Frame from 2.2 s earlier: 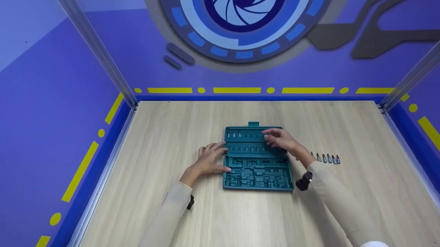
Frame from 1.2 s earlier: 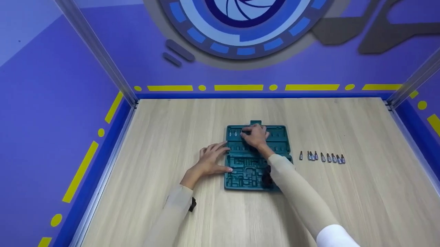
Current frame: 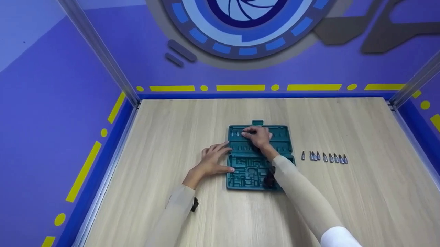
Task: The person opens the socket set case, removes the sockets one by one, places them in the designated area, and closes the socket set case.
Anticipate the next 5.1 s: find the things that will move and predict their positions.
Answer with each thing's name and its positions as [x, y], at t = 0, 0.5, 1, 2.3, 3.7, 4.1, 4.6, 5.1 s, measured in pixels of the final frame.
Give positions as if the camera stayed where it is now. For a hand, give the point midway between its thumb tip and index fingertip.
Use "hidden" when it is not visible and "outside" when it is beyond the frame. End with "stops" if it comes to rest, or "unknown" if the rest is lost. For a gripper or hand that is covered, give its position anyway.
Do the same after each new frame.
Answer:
small metal bit socket: [243, 132] [250, 130] [271, 138] [307, 147] [346, 154] [353, 154] [355, 161] [351, 160]
right hand: [246, 135] [252, 132] [272, 141] [308, 143] [348, 154] [353, 155] [352, 161] [352, 161]

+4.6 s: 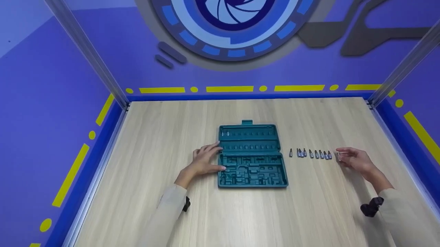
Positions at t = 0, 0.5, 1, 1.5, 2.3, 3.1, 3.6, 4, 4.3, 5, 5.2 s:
right hand: [336, 157] [336, 157] [336, 156] [335, 154] [317, 147] [276, 143] [260, 140] [244, 134] [237, 133] [231, 135] [231, 134]

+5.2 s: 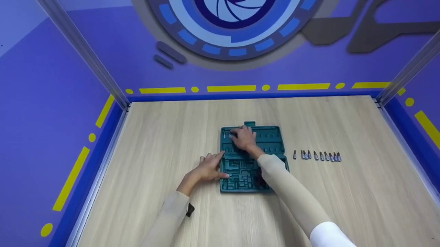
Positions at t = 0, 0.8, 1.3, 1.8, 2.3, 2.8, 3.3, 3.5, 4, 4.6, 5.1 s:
small metal bit socket: [231, 136] [231, 134] [234, 132] [242, 134] [250, 139] [259, 141] [265, 144] [270, 145] [287, 143] [323, 141] [346, 152]
right hand: [233, 136] [232, 137] [236, 137] [243, 138] [251, 140] [260, 141] [267, 144] [271, 145] [287, 144] [323, 142] [342, 153]

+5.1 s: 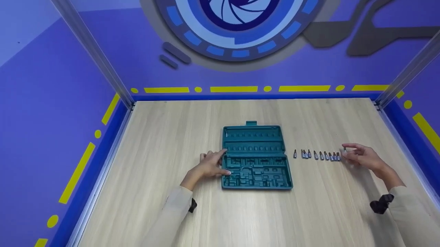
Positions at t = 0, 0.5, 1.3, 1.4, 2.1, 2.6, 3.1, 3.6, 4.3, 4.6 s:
right hand: [341, 152] [346, 158] [345, 158] [344, 158] [346, 158] [330, 152] [298, 148] [270, 140] [237, 137] [232, 135]

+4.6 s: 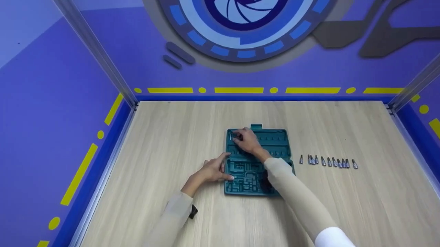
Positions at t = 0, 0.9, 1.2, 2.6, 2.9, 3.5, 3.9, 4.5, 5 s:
small metal bit socket: [230, 138] [230, 137] [230, 136] [247, 136] [252, 139] [261, 140] [269, 139] [281, 142] [296, 145]
right hand: [236, 139] [232, 140] [232, 138] [249, 134] [254, 136] [263, 137] [269, 139] [280, 143] [297, 146]

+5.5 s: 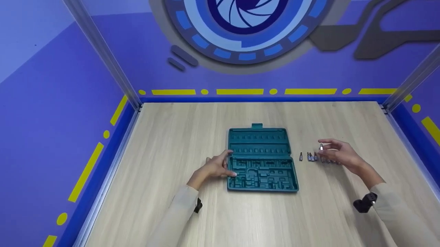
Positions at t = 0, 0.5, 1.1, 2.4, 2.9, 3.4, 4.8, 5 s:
small metal bit socket: [321, 147] [352, 153] [364, 163] stops
left hand: [237, 164] [237, 164] [237, 164] [237, 164] [237, 164] [237, 164] [232, 148] [230, 146]
right hand: [321, 149] [348, 156] [364, 166] [360, 161] [354, 155] [313, 150] [292, 142] [290, 141]

